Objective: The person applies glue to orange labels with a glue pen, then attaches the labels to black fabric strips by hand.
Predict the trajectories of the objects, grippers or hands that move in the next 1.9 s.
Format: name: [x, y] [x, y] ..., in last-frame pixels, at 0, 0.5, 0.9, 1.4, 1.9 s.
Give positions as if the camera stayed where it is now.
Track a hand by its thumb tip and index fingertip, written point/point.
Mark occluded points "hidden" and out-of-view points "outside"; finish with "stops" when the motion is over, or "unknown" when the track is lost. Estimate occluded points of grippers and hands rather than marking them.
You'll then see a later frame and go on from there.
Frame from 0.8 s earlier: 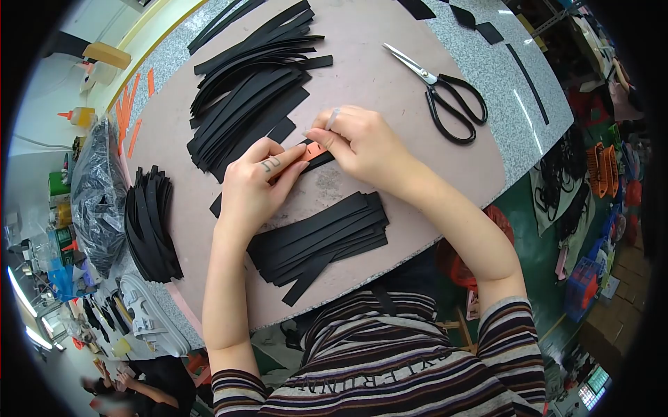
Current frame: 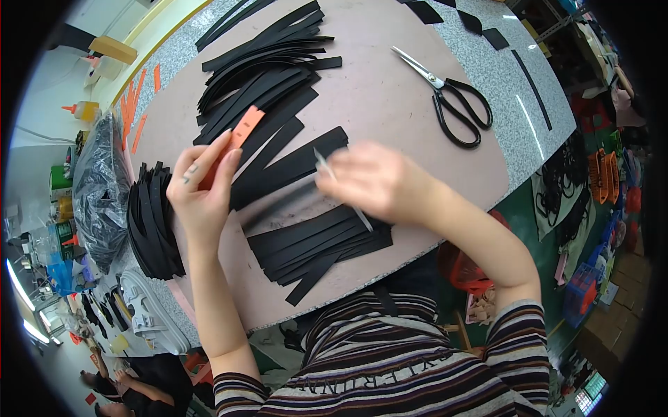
orange slotted label strip: [240, 133] [318, 161] [311, 162] [258, 135] [246, 149]
thin silver pen: [342, 190] [386, 132] [338, 144] [299, 139] [311, 148]
black fabric strip: [284, 205] [312, 220] stops
black fabric strip: [289, 174] [289, 174] [284, 177] [277, 181] [277, 181]
left hand: [235, 153]/[227, 133] [308, 174]/[308, 155] [306, 173]/[309, 157] [256, 154]/[250, 133] [242, 167]/[232, 147]
right hand: [345, 192]/[329, 182] [358, 141]/[357, 138] [316, 152]/[326, 153] [310, 171]/[310, 159] [305, 175]/[306, 162]

